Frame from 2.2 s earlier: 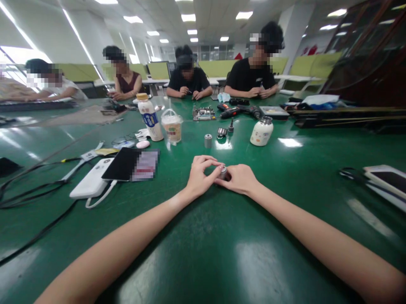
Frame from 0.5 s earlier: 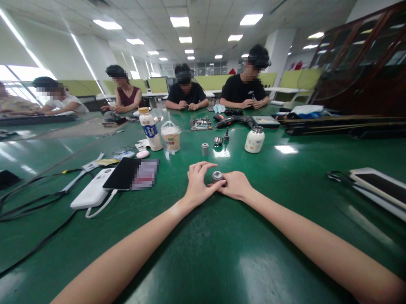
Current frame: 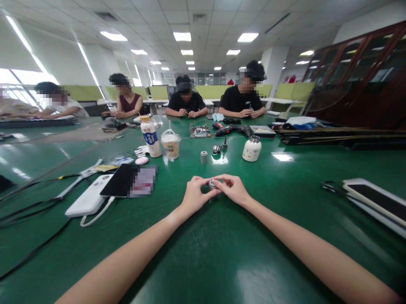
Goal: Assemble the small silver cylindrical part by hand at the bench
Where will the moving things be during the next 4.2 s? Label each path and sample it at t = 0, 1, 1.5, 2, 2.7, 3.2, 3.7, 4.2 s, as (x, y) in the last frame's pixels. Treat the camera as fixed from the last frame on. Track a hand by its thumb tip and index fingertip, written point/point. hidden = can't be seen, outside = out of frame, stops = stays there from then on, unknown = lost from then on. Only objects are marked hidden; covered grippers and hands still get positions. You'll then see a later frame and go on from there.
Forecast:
left hand: (219, 191)/(217, 183) (222, 196)/(219, 188) (222, 197)/(220, 188) (218, 183)/(218, 182) (205, 176)/(206, 174) (215, 182)/(218, 181) (220, 192)/(217, 185) (220, 192)/(216, 184)
right hand: (212, 181)/(214, 180) (215, 179)/(215, 179) (216, 181)/(216, 181) (226, 170)/(225, 167) (225, 171)/(224, 168) (223, 172)/(223, 169) (223, 173)/(221, 173) (224, 171)/(221, 172)

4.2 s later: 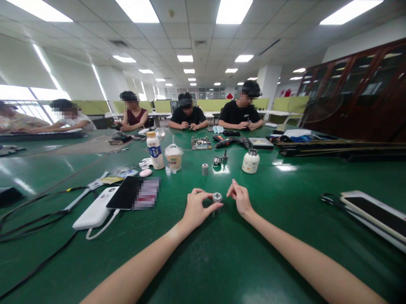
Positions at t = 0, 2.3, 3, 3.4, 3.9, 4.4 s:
right hand: (224, 183)/(221, 184) (214, 194)/(213, 195) (209, 203)/(208, 194) (208, 209)/(209, 192) stops

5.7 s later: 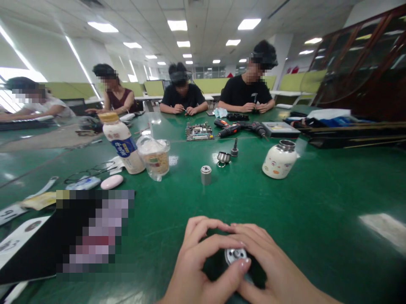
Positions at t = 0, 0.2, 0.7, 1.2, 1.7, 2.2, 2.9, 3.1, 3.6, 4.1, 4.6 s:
left hand: (236, 260)/(244, 246) (240, 266)/(235, 228) (235, 274)/(233, 237) (240, 275)/(232, 238) (242, 279)/(234, 242) (242, 275)/(235, 241) (239, 268)/(252, 254) (244, 290)/(223, 217) (234, 280)/(224, 220) (238, 267)/(249, 247) (237, 274)/(253, 254)
right hand: (234, 270)/(220, 244) (241, 274)/(228, 244) (252, 253)/(249, 247) (245, 207)/(247, 206) (239, 253)/(251, 263) (236, 252)/(250, 256) (251, 232)/(244, 237) (256, 223)/(245, 236) stops

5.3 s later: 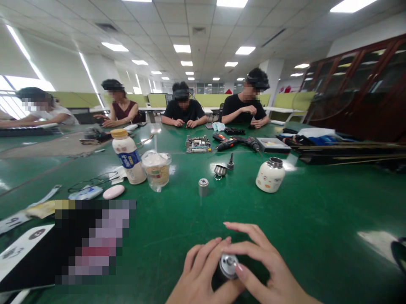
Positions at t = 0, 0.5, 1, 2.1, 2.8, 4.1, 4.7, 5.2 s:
left hand: (228, 281)/(242, 269) (228, 278)/(223, 240) (236, 288)/(222, 242) unknown
right hand: (234, 263)/(224, 252) (240, 217)/(235, 214) (234, 237)/(227, 236) (239, 271)/(226, 255) (237, 275)/(222, 255) (245, 275)/(226, 251) (231, 261)/(222, 257) (239, 217)/(237, 216)

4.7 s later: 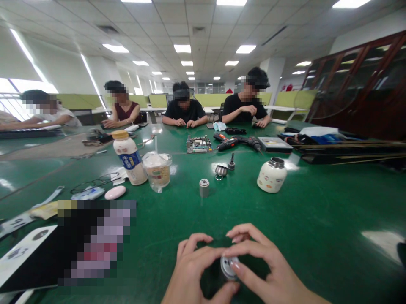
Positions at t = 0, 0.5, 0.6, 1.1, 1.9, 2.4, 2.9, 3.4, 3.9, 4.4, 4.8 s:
left hand: (226, 282)/(234, 257) (227, 284)/(234, 254) (227, 284)/(234, 252) (234, 288)/(236, 255) (226, 263)/(233, 252) (203, 228)/(208, 226) (212, 238)/(218, 237) (225, 261)/(235, 250) (235, 283)/(231, 255) stops
right hand: (232, 263)/(223, 258) (241, 218)/(238, 216) (240, 220)/(238, 217) (229, 263)/(223, 259) (241, 236)/(242, 249) (238, 240)/(242, 253) (239, 239)/(242, 253) (241, 237)/(245, 253) (251, 242)/(239, 259) (237, 232)/(231, 232) (240, 219)/(236, 217)

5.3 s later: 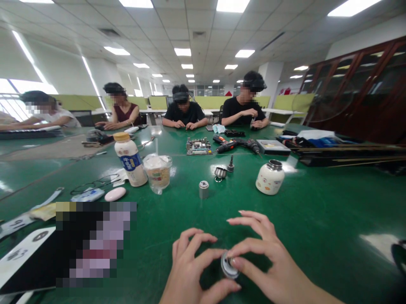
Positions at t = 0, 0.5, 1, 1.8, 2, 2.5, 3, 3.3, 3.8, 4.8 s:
left hand: (235, 286)/(229, 255) (232, 275)/(223, 249) (209, 236)/(216, 234) (223, 263)/(234, 260) (220, 257)/(232, 255) (231, 286)/(223, 247) (231, 284)/(227, 255) (232, 286)/(227, 258) (232, 285)/(225, 256) (223, 258)/(230, 257)
right hand: (230, 258)/(225, 260) (237, 258)/(232, 251) (232, 288)/(220, 259) (228, 288)/(220, 260) (228, 288)/(221, 262) (246, 271)/(227, 257) (229, 261)/(224, 261) (237, 223)/(234, 223) (237, 223)/(234, 222) (241, 249)/(230, 259)

